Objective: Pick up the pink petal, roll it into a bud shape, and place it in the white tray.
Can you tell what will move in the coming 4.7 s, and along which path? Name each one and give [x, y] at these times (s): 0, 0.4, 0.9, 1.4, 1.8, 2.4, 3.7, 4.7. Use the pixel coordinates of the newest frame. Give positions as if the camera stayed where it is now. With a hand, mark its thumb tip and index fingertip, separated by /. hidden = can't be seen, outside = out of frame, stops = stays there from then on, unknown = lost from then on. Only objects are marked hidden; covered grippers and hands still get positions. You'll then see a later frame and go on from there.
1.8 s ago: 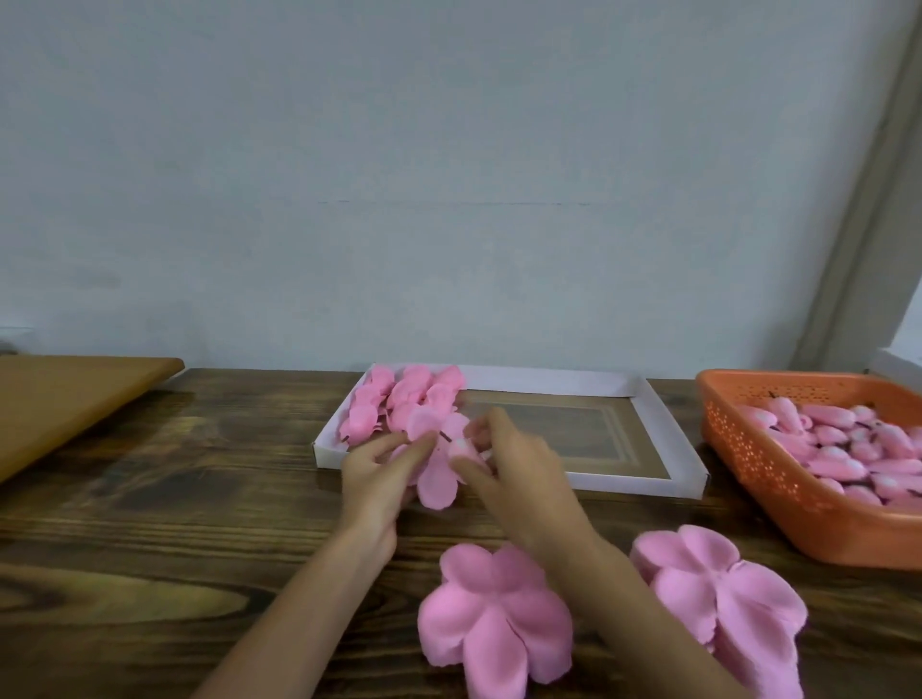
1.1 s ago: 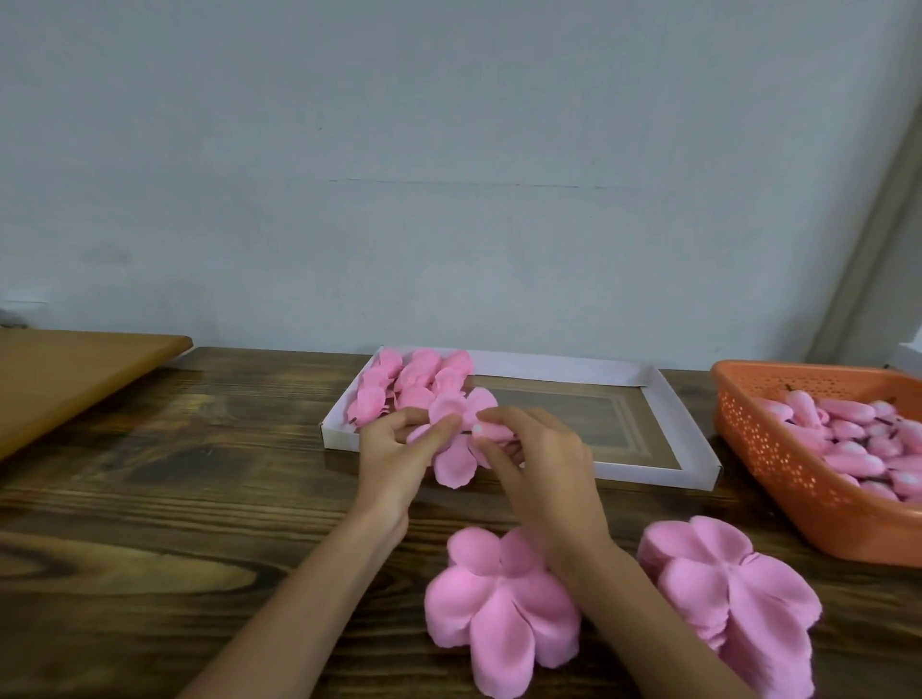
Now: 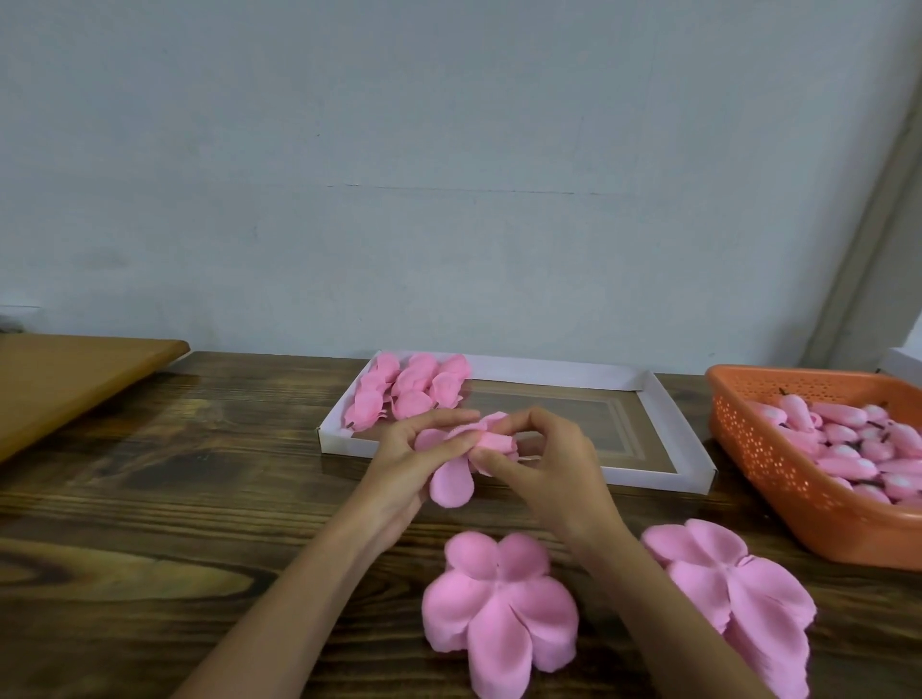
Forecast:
pink foam rose bud with petals: [464, 448] [469, 449] [472, 450] [467, 461] [478, 458] [479, 463] [464, 501] [414, 469]
left hand: [478, 428]/[479, 413] [476, 434]/[483, 430] [474, 418]/[479, 413] [458, 416]/[461, 414] [483, 422]/[483, 425] [450, 405]/[466, 406] [443, 383]/[498, 418] [382, 402]/[414, 447]
right hand: [474, 452]/[492, 436] [477, 445]/[484, 428] [477, 444]/[490, 417] [467, 466]/[476, 435] [471, 458]/[497, 413] [481, 451]/[495, 416] [455, 492]/[454, 472] [426, 504]/[422, 502]

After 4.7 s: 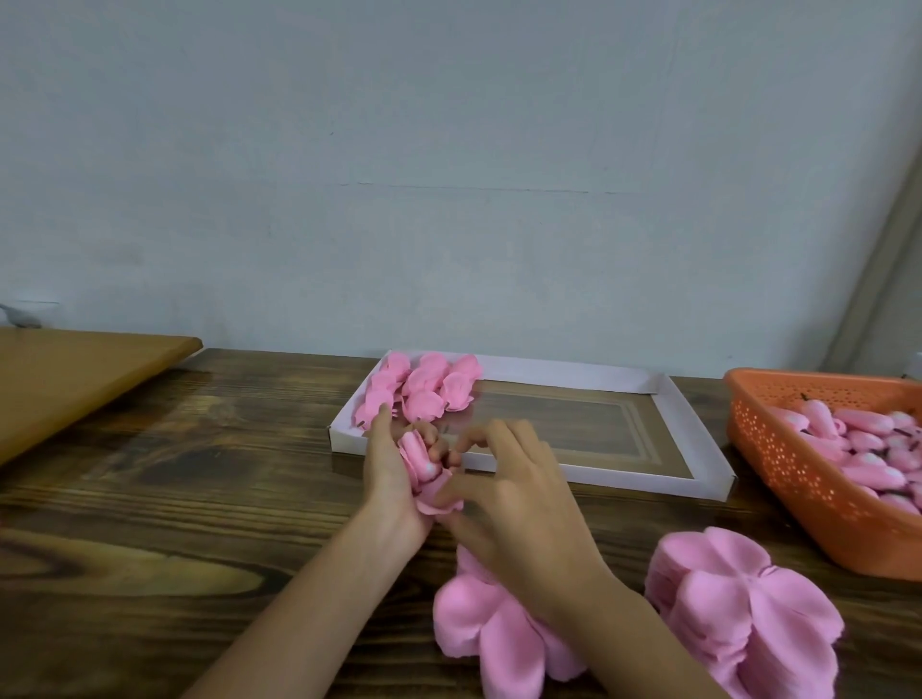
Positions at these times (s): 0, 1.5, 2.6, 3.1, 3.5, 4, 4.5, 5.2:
pink foam rose bud with petals: [425, 470] [465, 452] [465, 473] [436, 451] stops
left hand: [393, 401]/[426, 448] [417, 385]/[500, 419] [457, 392]/[490, 426] [398, 378]/[441, 419] [401, 377]/[440, 422] [418, 377]/[451, 426] [425, 375]/[461, 411] [424, 378]/[453, 412]
right hand: [437, 505]/[434, 504] [472, 463]/[474, 452] [467, 443]/[483, 444] [453, 486]/[474, 494] [456, 467]/[473, 458] [445, 491]/[452, 468] [449, 482]/[460, 463] [455, 499]/[443, 463]

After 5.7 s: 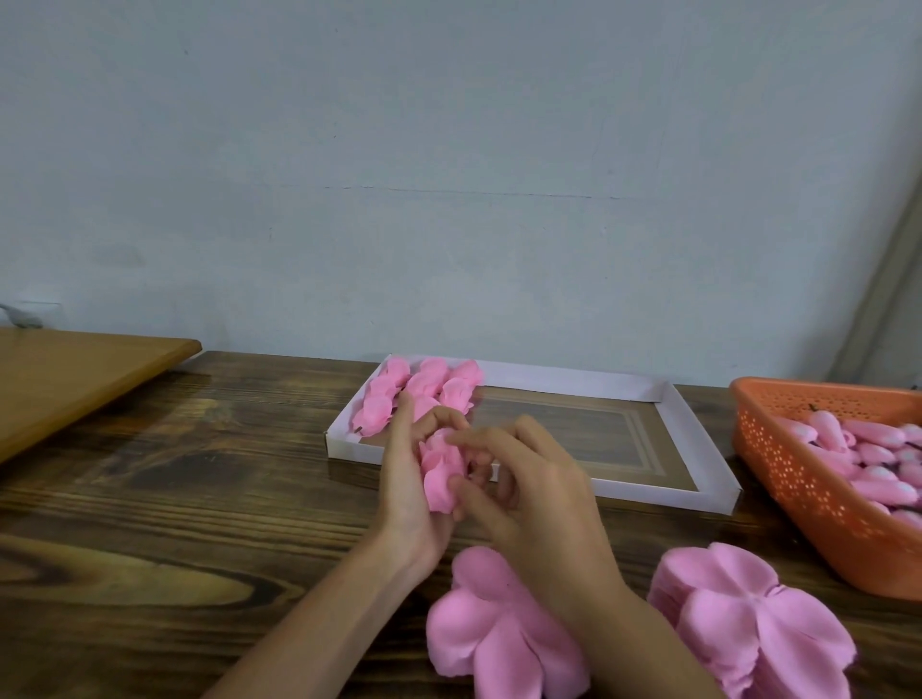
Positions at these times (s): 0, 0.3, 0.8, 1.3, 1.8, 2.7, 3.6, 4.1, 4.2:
pink foam rose bud with petals: [441, 470] [450, 477] [448, 480] [450, 486] [454, 482] [478, 474] [449, 442] [477, 470] [475, 465]
left hand: [420, 388]/[461, 433] [425, 389]/[479, 435] [418, 383]/[482, 440] [418, 387]/[476, 450] [415, 387]/[485, 455] [481, 402]/[503, 440] [505, 450]/[482, 416] [505, 476]/[512, 465] [499, 480]/[503, 440]
right hand: [455, 485]/[445, 440] [452, 503]/[450, 461] [482, 489]/[461, 502] [460, 543]/[456, 525] [457, 516]/[483, 509] [472, 483]/[488, 457] [476, 468]/[455, 457] [469, 486]/[454, 458] [473, 482]/[462, 454]

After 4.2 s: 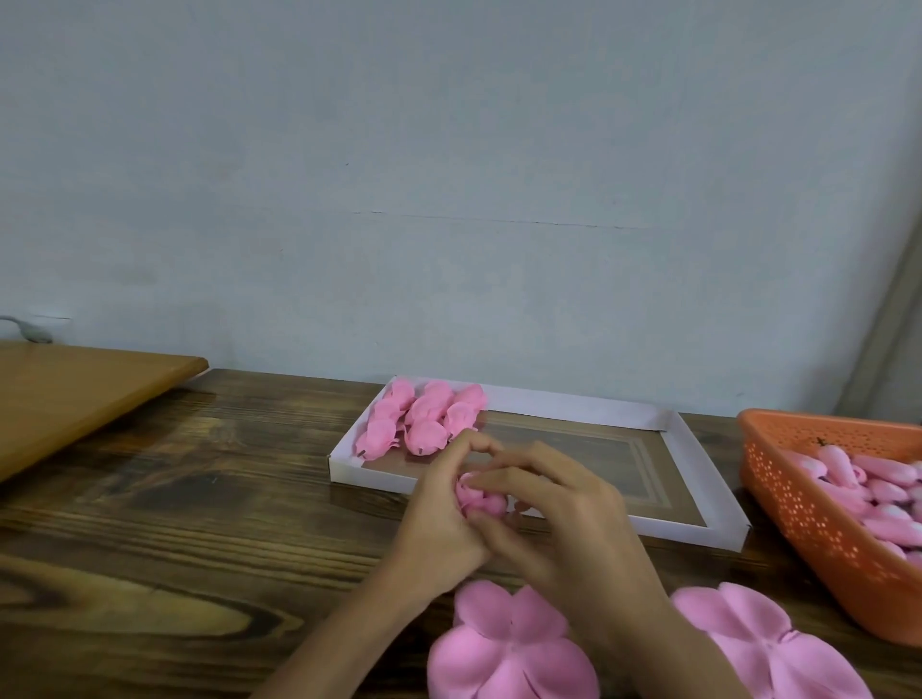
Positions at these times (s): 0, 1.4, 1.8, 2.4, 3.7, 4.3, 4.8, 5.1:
pink foam rose bud with petals: [480, 496] [478, 471] [453, 474] [439, 471] [445, 485] [396, 458] stops
pink five-lobed petal sheet: [510, 644] [510, 644] [510, 644] [510, 644] [510, 644] [511, 644] [494, 634] [501, 630]
left hand: [504, 511]/[508, 470] [500, 451]/[514, 437] [517, 464]/[530, 468] [510, 462]/[490, 492] [490, 467]/[451, 505] [450, 434]/[420, 487] [448, 437]/[422, 486] [452, 440]/[427, 492]
right hand: [478, 514]/[467, 485] [472, 497]/[475, 478] [465, 483]/[450, 482] [448, 500]/[443, 474] [501, 524]/[440, 487] [491, 607]/[484, 598] [479, 584]/[475, 544] [491, 598]/[481, 582]

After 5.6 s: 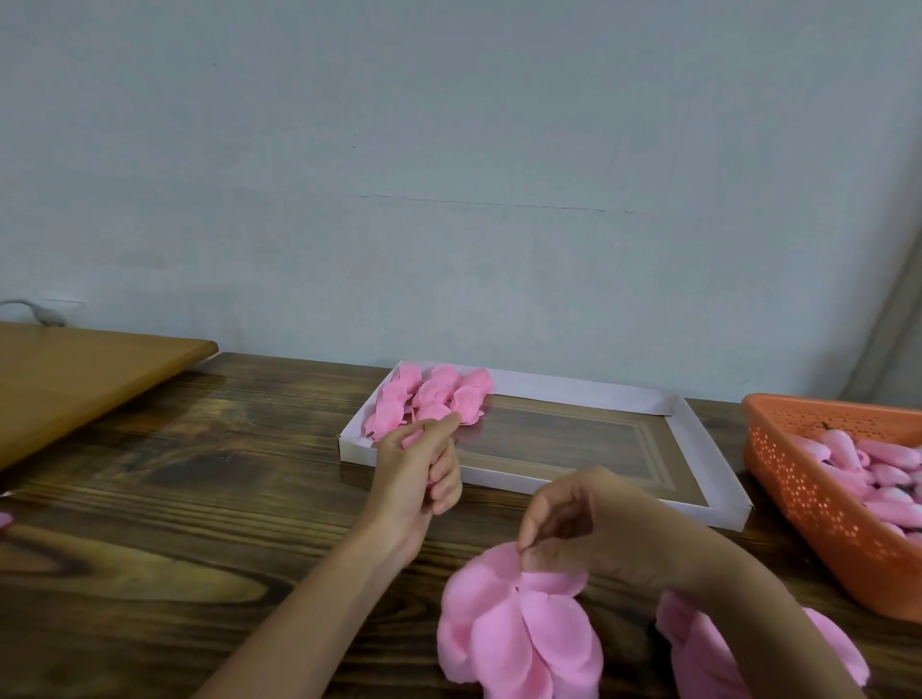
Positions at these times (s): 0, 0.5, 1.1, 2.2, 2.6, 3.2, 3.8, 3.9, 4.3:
pink foam rose bud with petals: [411, 438] [433, 453] [455, 461] [450, 457] [456, 462] [475, 457] [485, 467] [496, 457] [526, 437]
pink five-lobed petal sheet: [517, 591] [508, 490] [492, 489] [487, 488] [489, 488] [480, 500] [487, 512] [488, 506] [493, 476]
left hand: [459, 419]/[434, 471] [440, 394]/[466, 397] [445, 392]/[479, 397] [443, 392]/[478, 397] [445, 391]/[477, 402] [482, 410]/[509, 425] [459, 401]/[501, 413] [469, 398]/[498, 412] [495, 449]/[487, 421]
right hand: [518, 557]/[516, 553] [528, 467]/[521, 458] [506, 467]/[506, 471] [497, 467]/[491, 461] [501, 467]/[492, 462] [476, 478]/[491, 452] [466, 490]/[467, 442] [478, 484]/[484, 437] [505, 469]/[517, 429]

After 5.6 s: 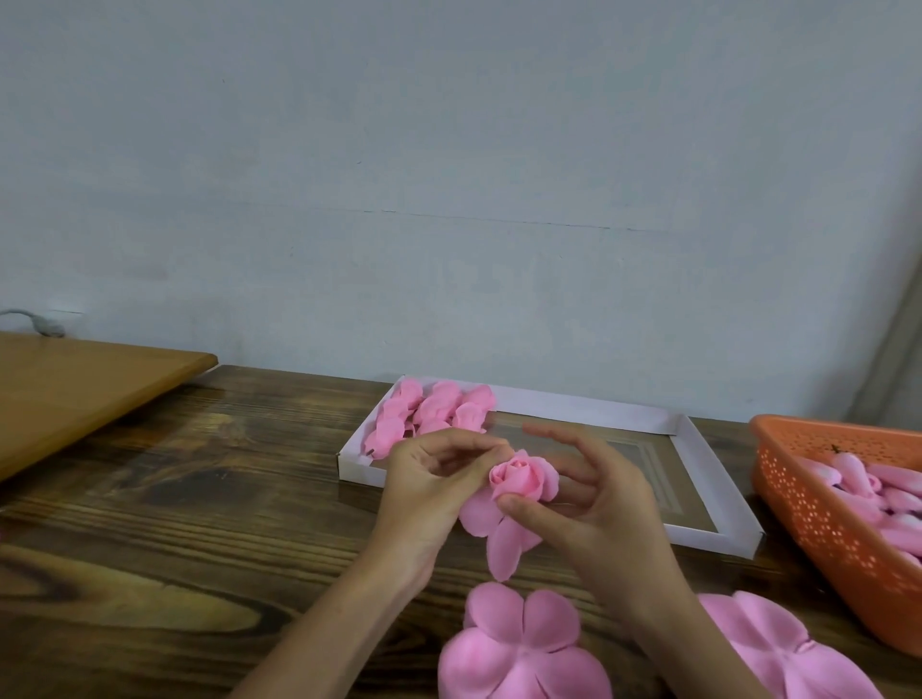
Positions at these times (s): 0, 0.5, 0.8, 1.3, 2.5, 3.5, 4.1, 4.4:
pink foam rose bud with petals: [520, 478] [562, 446] [551, 455] [531, 476] [474, 503] [454, 493] [474, 480] [480, 479]
pink five-lobed petal sheet: [503, 522] [529, 489] [517, 495] [513, 505] [484, 555] [461, 530] [475, 514] [474, 503]
left hand: [507, 451]/[503, 442] [515, 464]/[515, 460] [500, 457]/[506, 455] [503, 443]/[499, 444] [450, 422]/[495, 482] [409, 419]/[474, 466] [409, 420]/[491, 441] [440, 421]/[495, 453]
right hand: [500, 507]/[520, 447] [551, 463]/[555, 444] [537, 476]/[544, 449] [519, 504]/[525, 468] [460, 534]/[493, 506] [457, 556]/[452, 546] [470, 537]/[470, 521] [466, 511]/[483, 507]

